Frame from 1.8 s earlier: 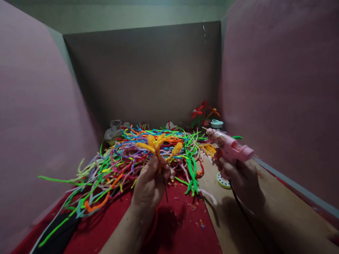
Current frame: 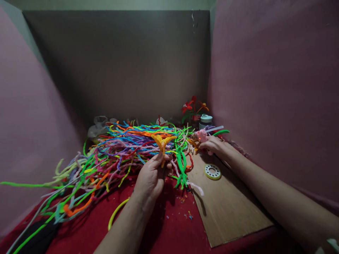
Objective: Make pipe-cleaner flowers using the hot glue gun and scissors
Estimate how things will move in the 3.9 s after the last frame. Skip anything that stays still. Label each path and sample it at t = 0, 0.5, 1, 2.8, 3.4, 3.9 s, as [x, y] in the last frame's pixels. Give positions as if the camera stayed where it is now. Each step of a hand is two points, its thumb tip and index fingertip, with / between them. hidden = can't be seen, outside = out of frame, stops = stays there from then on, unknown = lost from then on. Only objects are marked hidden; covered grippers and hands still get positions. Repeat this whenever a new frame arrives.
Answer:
yellow-orange pipe-cleaner flower: [163, 145] [163, 145] [164, 145] [156, 140] stops
pink hot glue gun: [203, 137] [203, 136] hidden hidden [207, 149] [207, 150]
yellow-orange pipe-cleaner petal: [194, 145] [194, 145] hidden [164, 143] stops
left hand: [166, 153]/[167, 158] [167, 154]/[167, 159] [167, 153]/[168, 159] [161, 150]/[165, 155] stops

